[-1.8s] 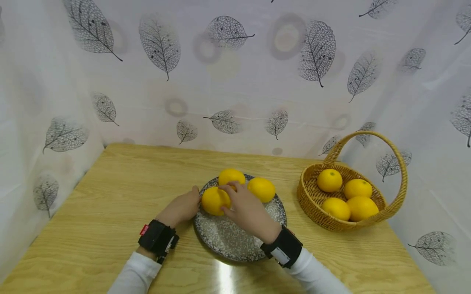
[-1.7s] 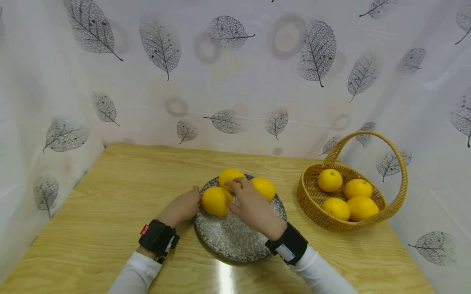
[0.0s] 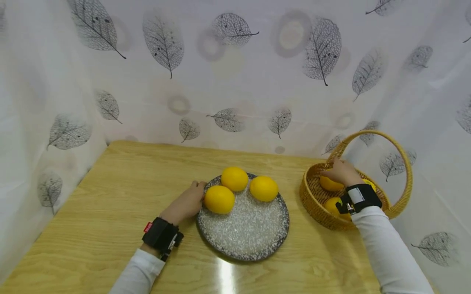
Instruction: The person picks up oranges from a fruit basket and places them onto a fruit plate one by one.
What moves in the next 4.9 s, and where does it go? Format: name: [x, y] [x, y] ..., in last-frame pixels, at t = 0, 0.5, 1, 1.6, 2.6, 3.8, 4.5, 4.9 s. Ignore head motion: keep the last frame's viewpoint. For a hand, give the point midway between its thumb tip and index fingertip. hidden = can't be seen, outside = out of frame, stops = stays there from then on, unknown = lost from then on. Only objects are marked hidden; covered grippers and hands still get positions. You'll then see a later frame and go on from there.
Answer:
yellow orange: [332, 180] [331, 181] [323, 181] [325, 185] [325, 179] [317, 174] [306, 172] [294, 172]
right hand: [329, 167] [326, 172] [320, 177] [321, 180] [323, 173] [313, 170] [302, 169] [290, 170]

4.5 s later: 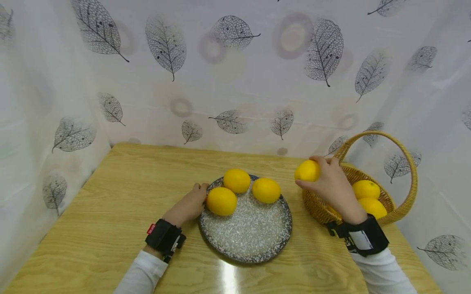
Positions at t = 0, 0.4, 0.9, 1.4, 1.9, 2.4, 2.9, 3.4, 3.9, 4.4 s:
yellow orange: [308, 173] [296, 173] [276, 181] [259, 193] [250, 200] [249, 204] stops
right hand: [305, 170] [292, 172] [271, 180] [253, 192] [244, 201] [242, 206] stops

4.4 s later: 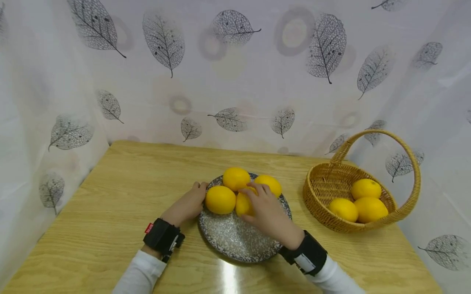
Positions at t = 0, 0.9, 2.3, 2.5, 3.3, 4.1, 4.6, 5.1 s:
yellow orange: [366, 189] [366, 189] hidden hidden [343, 189] [334, 178] [330, 177] [323, 178]
right hand: [240, 203] [321, 159] unknown

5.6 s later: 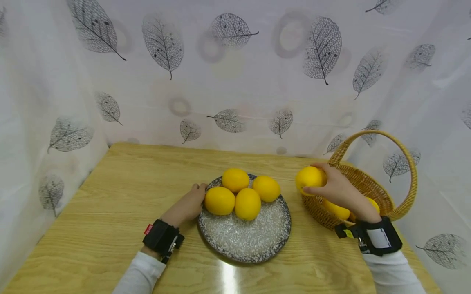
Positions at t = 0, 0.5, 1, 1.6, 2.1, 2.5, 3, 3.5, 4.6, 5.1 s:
yellow orange: [311, 181] [304, 185] [291, 195] [275, 208] stops
right hand: [308, 176] [299, 182] [288, 192] [274, 207] [272, 210] [272, 210] [272, 209] [273, 208] [276, 201] [302, 182]

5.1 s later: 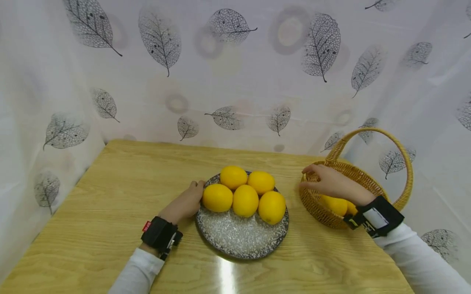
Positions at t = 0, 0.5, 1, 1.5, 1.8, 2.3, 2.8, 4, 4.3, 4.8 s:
yellow orange: [334, 204] [334, 204] [334, 204] [334, 205] [336, 205] [336, 204] [333, 201] [328, 196] [327, 195] [327, 191]
right hand: [300, 179] [313, 183] [317, 192] [324, 202] [327, 203] [325, 202] [322, 200] [318, 193] [318, 191] [320, 186]

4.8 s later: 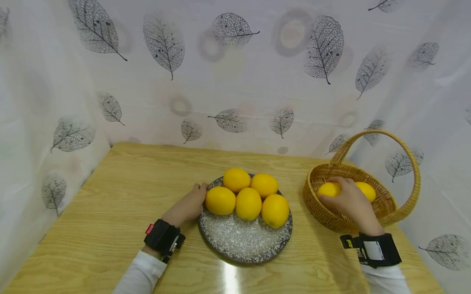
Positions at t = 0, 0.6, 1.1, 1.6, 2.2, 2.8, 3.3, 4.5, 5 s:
yellow orange: [331, 194] [331, 191] [327, 189] [318, 188] [294, 190] [266, 202] [242, 218] [228, 232] [227, 231]
right hand: [324, 189] [325, 186] [322, 182] [312, 182] [287, 186] [258, 200] [233, 220] [216, 237] [216, 236]

